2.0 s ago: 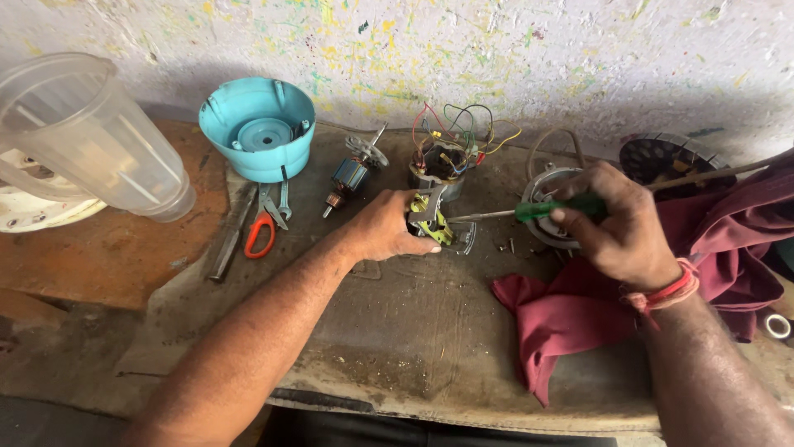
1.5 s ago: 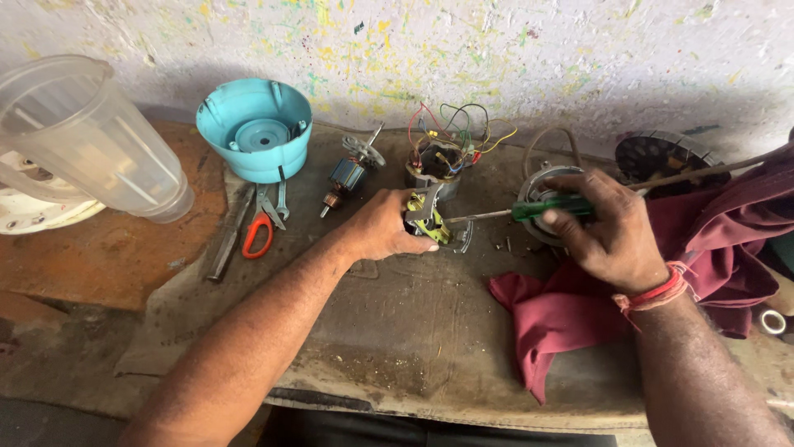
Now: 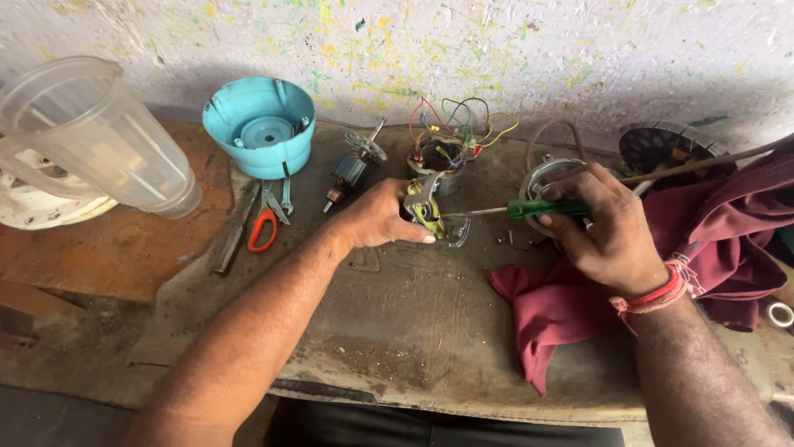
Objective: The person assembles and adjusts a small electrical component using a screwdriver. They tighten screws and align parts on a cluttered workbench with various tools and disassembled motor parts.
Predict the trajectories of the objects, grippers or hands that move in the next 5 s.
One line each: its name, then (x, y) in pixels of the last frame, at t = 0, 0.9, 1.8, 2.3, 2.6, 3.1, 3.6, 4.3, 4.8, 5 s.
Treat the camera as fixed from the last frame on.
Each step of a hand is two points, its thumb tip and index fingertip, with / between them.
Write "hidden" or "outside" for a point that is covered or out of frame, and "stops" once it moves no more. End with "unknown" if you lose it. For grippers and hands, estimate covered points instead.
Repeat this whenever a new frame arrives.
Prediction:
green-handled screwdriver: (517, 209) (516, 221) (502, 225) (515, 217) (506, 217) stops
right hand: (547, 219)/(552, 195) (545, 219)/(555, 223) (526, 242)/(520, 212) (516, 230)/(537, 225) (513, 234)/(519, 208) (531, 240)/(525, 216) (529, 225)/(533, 211) (510, 236)/(529, 214) (498, 234)/(530, 217) (494, 233)/(531, 219)

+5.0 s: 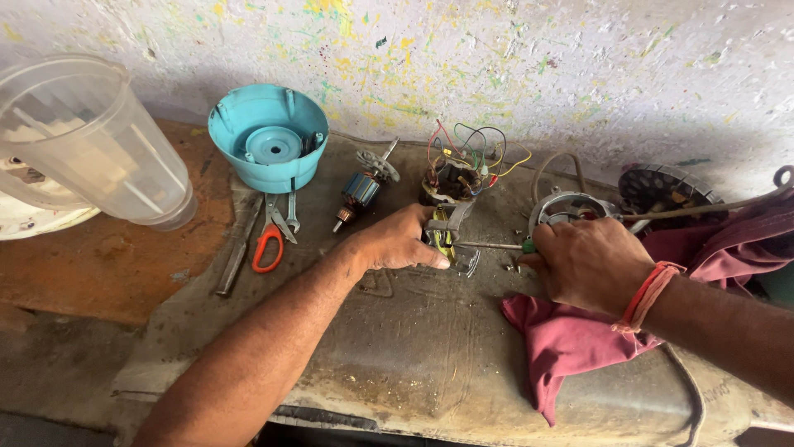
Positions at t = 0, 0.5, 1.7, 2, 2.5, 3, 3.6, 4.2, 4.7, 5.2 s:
green-handled screwdriver: (527, 247) (522, 273) (523, 302) (520, 298) (515, 291) (514, 292) (519, 287) (510, 263) (503, 262) (498, 254)
metal motor end bracket with yellow-green brush holder: (448, 240) (441, 234) (448, 262) (446, 262) (445, 261) (446, 261) (445, 261) stops
left hand: (443, 267)/(448, 245) (443, 264)/(451, 231) (454, 262)/(435, 236) (457, 262)/(434, 238) (457, 261)/(434, 239) (458, 262)/(432, 240) (458, 261)/(435, 238) (450, 258)/(434, 239) (452, 256)/(426, 242) (455, 258)/(438, 240)
right hand: (518, 262)/(551, 250) (524, 284)/(542, 284) (526, 315)/(535, 296) (522, 313)/(531, 290) (515, 306)/(525, 294) (513, 311)/(523, 299) (521, 306)/(526, 284) (515, 271)/(540, 285) (520, 279)/(545, 271) (505, 256)/(535, 279)

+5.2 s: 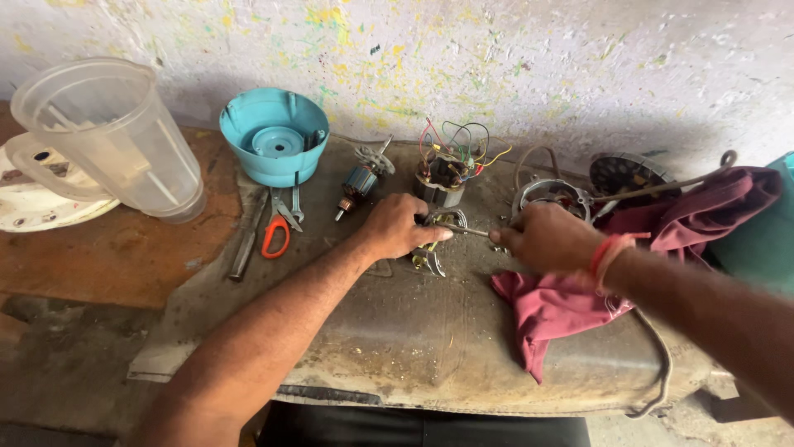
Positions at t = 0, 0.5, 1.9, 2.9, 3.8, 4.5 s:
green-handled screwdriver: (486, 233) (498, 243) (489, 230) (486, 231) (476, 231) (504, 272)
left hand: (448, 240)/(431, 227) (445, 240)/(422, 227) (441, 239)/(421, 231) (443, 239)/(422, 229) (442, 237)/(414, 230) (439, 226)/(423, 215)
right hand: (493, 234)/(520, 254) (503, 263)/(514, 242) (494, 247)/(525, 233) (487, 243)/(526, 253) (482, 242)/(515, 252) (509, 285)/(514, 272)

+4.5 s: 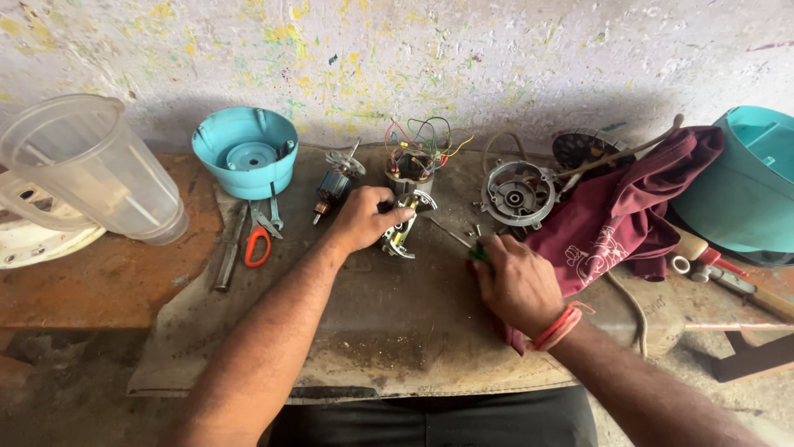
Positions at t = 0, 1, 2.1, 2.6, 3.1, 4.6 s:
green-handled screwdriver: (475, 251) (453, 273) stops
metal motor end bracket with yellow-green brush holder: (407, 223) (403, 223) (406, 228) (417, 228) (418, 227) (425, 222)
left hand: (412, 216)/(398, 209) (403, 208)/(401, 210) (402, 210)/(409, 190) (396, 200)/(404, 190) (390, 192)/(397, 194) (410, 228)/(418, 220)
right hand: (480, 262)/(484, 250) (470, 236)/(462, 223) (418, 211)/(411, 199) (421, 229)/(419, 196) (447, 226)/(427, 203) (440, 214)/(431, 189)

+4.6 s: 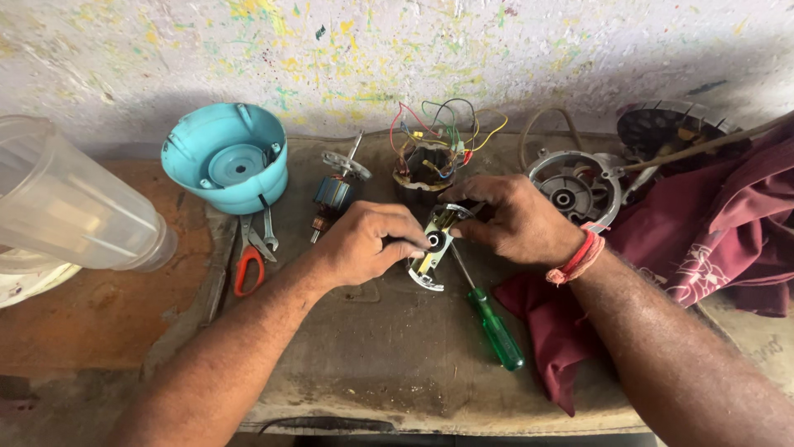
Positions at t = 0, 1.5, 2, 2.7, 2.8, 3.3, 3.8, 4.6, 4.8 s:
left hand: (418, 251)/(427, 241) (415, 261)/(421, 253) (414, 261)/(420, 250) (411, 260)/(415, 252) (410, 258)/(414, 251) (415, 263)/(418, 251) (414, 259)/(417, 251) (414, 239)/(407, 234) (426, 244)/(398, 234)

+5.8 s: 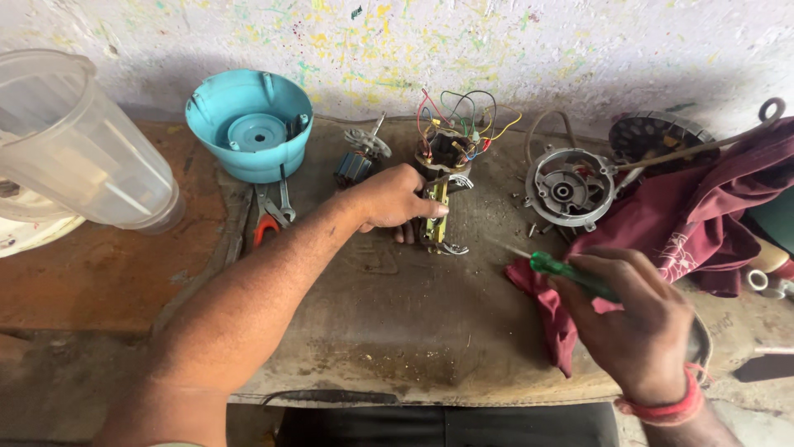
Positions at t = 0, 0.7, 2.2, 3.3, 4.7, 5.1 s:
green-handled screwdriver: (543, 263) (515, 258) (510, 234) stops
right hand: (554, 278)/(575, 258) (538, 278)/(554, 263) (534, 244)/(533, 206) (530, 247)/(529, 206) (534, 238)/(528, 206) (527, 247)/(523, 209)

